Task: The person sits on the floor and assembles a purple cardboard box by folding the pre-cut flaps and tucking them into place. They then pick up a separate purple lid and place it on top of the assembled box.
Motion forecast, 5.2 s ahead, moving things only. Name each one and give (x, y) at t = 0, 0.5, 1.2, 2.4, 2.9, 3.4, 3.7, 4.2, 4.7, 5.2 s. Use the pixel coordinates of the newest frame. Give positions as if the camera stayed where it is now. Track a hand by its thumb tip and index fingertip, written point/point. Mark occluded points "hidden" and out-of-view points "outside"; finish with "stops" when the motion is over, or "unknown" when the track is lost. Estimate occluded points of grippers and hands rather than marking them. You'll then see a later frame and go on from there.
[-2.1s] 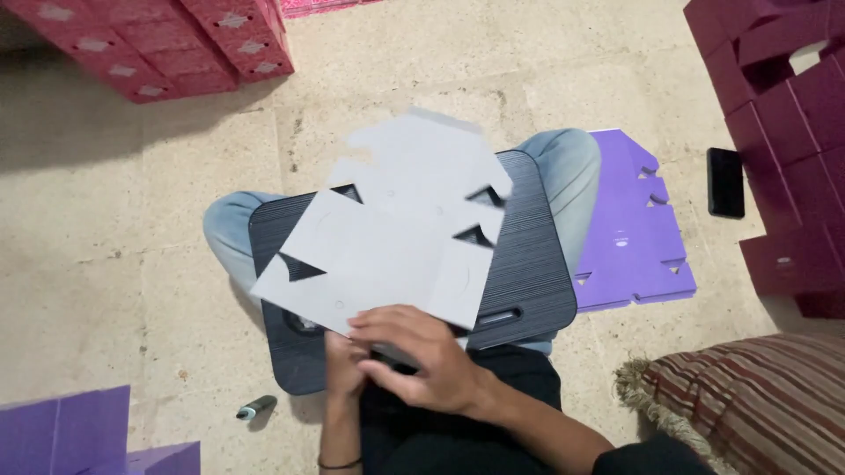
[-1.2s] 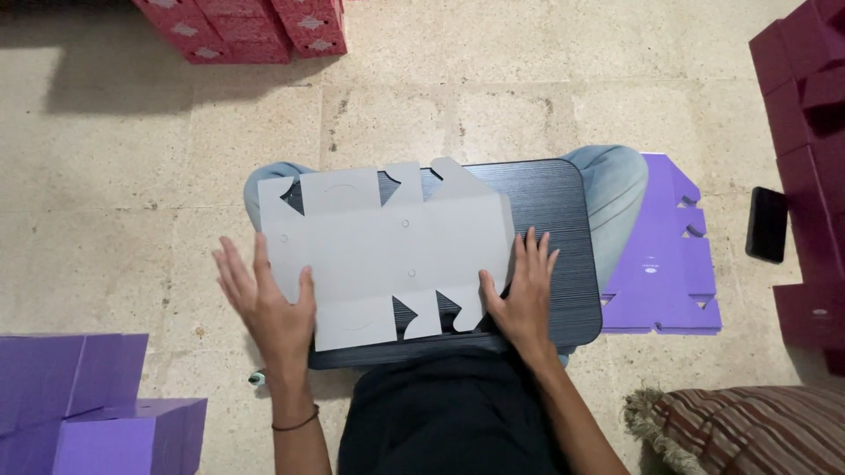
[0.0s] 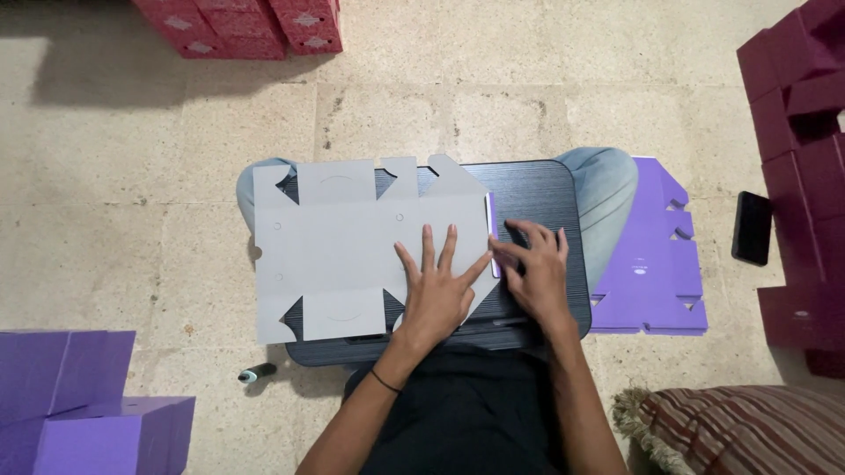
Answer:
right hand: (498, 257)/(492, 243) (500, 241)/(491, 232) (495, 189)/(507, 190) (498, 209)/(501, 207) (501, 234)/(504, 233) (504, 272)/(506, 271) (506, 275)/(507, 264) (502, 266)/(509, 249) (511, 250)/(502, 221) (498, 250)/(496, 220)

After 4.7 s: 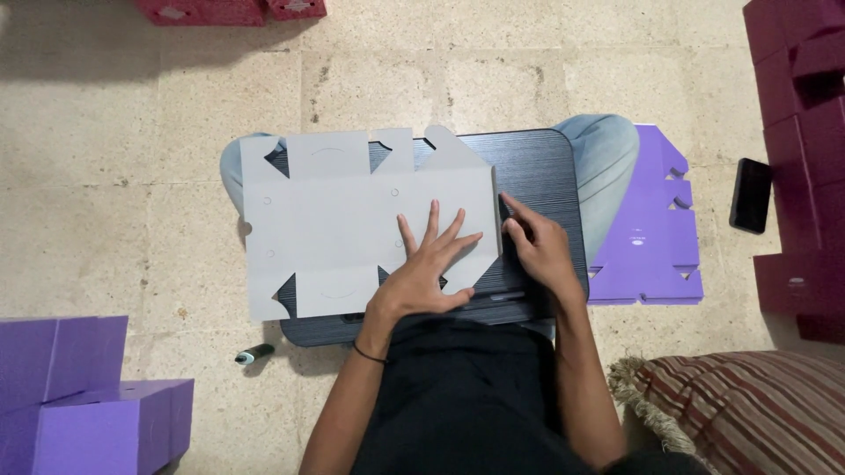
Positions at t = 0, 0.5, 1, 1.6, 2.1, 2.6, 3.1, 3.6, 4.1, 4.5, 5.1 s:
purple and grey cardboard box blank: (372, 222) (371, 221) (369, 220) (364, 240) (369, 229) (370, 224) (368, 230) (367, 225) (370, 219) (367, 222) (362, 222)
left hand: (471, 300)/(480, 239) (469, 297)/(480, 238) (471, 298)/(474, 240) (453, 318)/(462, 257) (449, 274)/(451, 263) (444, 250)/(442, 236) (451, 260)/(445, 249) (431, 260)/(447, 246) (443, 256)/(450, 242) (435, 254)/(444, 242) (435, 255)/(439, 240)
right hand: (510, 223)/(500, 193) (497, 223)/(493, 192) (490, 210)/(485, 179) (481, 224)/(488, 188) (494, 261)/(489, 248) (478, 254)/(484, 245) (467, 260)/(483, 253) (471, 246)/(485, 249) (475, 241)/(485, 244) (461, 255)/(476, 243) (468, 257)/(479, 239)

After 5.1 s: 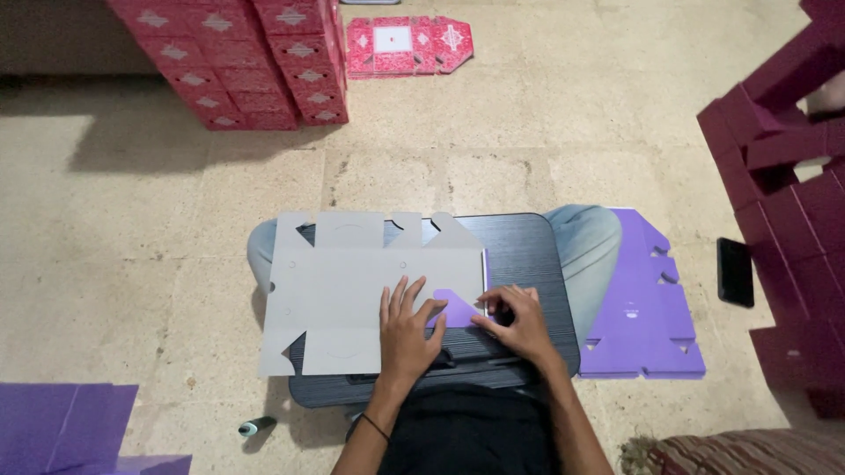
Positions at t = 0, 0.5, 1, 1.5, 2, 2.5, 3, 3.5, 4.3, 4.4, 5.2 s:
purple and grey cardboard box blank: (375, 289) (386, 248) (413, 269) (384, 305) (381, 315) (383, 312) (384, 312) (385, 308) (388, 306) (387, 305) (412, 292)
black smartphone: (735, 272) (735, 272) (742, 241) (738, 271) (736, 271) (736, 270) (737, 268) (739, 262) (741, 268) (741, 266) (762, 261)
left hand: (441, 317)/(445, 304) (478, 257)/(469, 255) (369, 156)/(346, 157) (321, 204)/(302, 221) (317, 215)/(301, 230) (317, 213)/(302, 228) (318, 213)/(302, 229) (317, 213)/(302, 229) (313, 218)/(303, 234) (311, 219)/(301, 234) (394, 237)/(394, 224)
right hand: (472, 319)/(481, 303) (677, 148)/(681, 149) (712, 247)/(735, 244) (718, 264)/(763, 273) (719, 269)/(771, 279) (719, 269)/(773, 276) (718, 268)/(776, 278) (718, 267)/(771, 275) (721, 288)/(753, 292) (719, 285)/(759, 290) (583, 264)/(585, 253)

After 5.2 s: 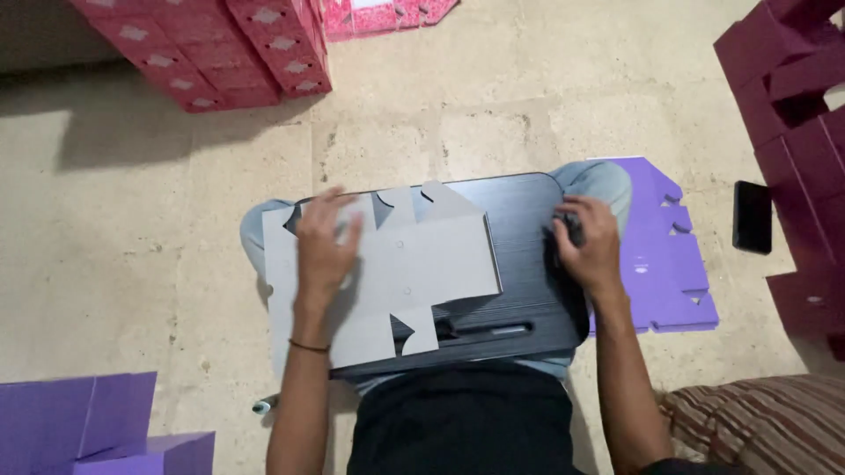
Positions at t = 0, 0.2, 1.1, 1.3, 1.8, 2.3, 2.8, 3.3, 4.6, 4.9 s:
purple and grey cardboard box blank: (378, 270) (362, 265) (382, 262) (382, 264) (383, 263) (383, 262) (366, 265) (357, 273) (348, 253) (344, 259)
black smartphone: (753, 216) (753, 216) (745, 193) (743, 194) (742, 195) (735, 197) (699, 190) (687, 194) stops
left hand: (351, 214)/(349, 199) (441, 266)/(444, 244) (438, 273)/(449, 261) (439, 273)/(449, 262) (443, 272)/(451, 263) (444, 271)/(451, 262) (429, 273)/(447, 257) (439, 281)/(431, 277) (433, 276)/(431, 254) (433, 264)/(423, 229)
right hand: (561, 220)/(562, 208) (613, 205)/(620, 192) (715, 219)/(752, 221) (718, 216)/(760, 217) (713, 214)/(755, 210) (709, 221)/(761, 204) (692, 201)/(742, 212) (503, 222)/(504, 211) (463, 253)/(469, 252) (459, 257)/(467, 257)

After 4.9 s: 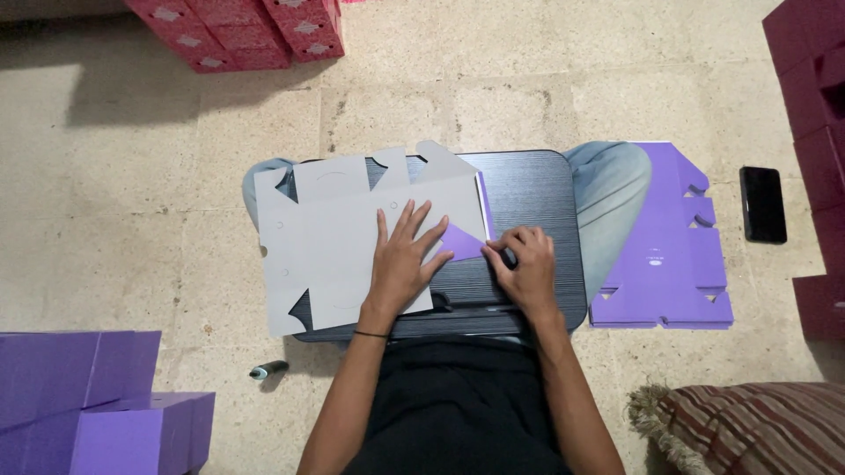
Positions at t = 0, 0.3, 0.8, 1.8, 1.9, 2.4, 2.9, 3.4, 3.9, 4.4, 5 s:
purple and grey cardboard box blank: (367, 241) (377, 245) (377, 246) (382, 247) (380, 249) (380, 244) (416, 236) (417, 232) stops
left hand: (457, 254)/(450, 218) (459, 265)/(462, 232) (448, 257)/(462, 231) (475, 247)/(472, 216) (474, 248)/(469, 210) (474, 248)/(465, 207) (508, 245)/(501, 201) (455, 291)/(461, 258) (466, 320)/(457, 267) (441, 259)/(442, 251) (441, 266)/(448, 250)
right hand: (484, 250)/(492, 250) (482, 255)/(500, 258) (484, 248)/(492, 211) (483, 247)/(489, 201) (480, 239)/(491, 196) (473, 218)/(490, 187) (521, 221)/(521, 221) (512, 231)/(524, 212) (485, 271)/(484, 272) (464, 266)/(470, 262) (456, 265)/(470, 249)

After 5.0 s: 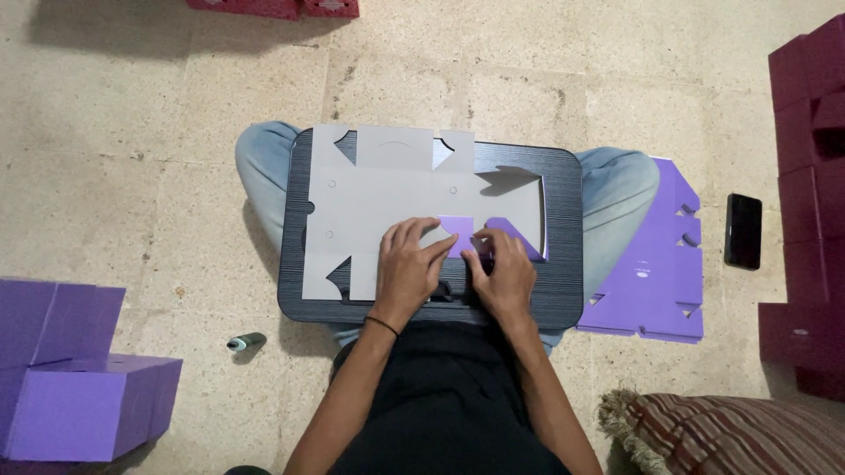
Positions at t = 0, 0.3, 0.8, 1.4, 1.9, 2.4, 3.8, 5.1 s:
purple and grey cardboard box blank: (422, 211) (422, 210) (428, 223) (416, 215) (414, 215) (442, 210) (462, 198) (468, 198)
left hand: (446, 254)/(455, 238) (450, 250)/(455, 239) (474, 150)/(465, 132) (460, 212)/(471, 183) (466, 210)/(472, 176) (430, 256)/(433, 221) (427, 242)/(411, 220) (412, 246)/(419, 221)
right hand: (461, 255)/(477, 240) (455, 253)/(473, 239) (456, 253)/(465, 236) (459, 253)/(468, 237) (462, 254)/(470, 236) (475, 248)/(484, 233) (467, 245)/(469, 215) (472, 240)/(488, 215)

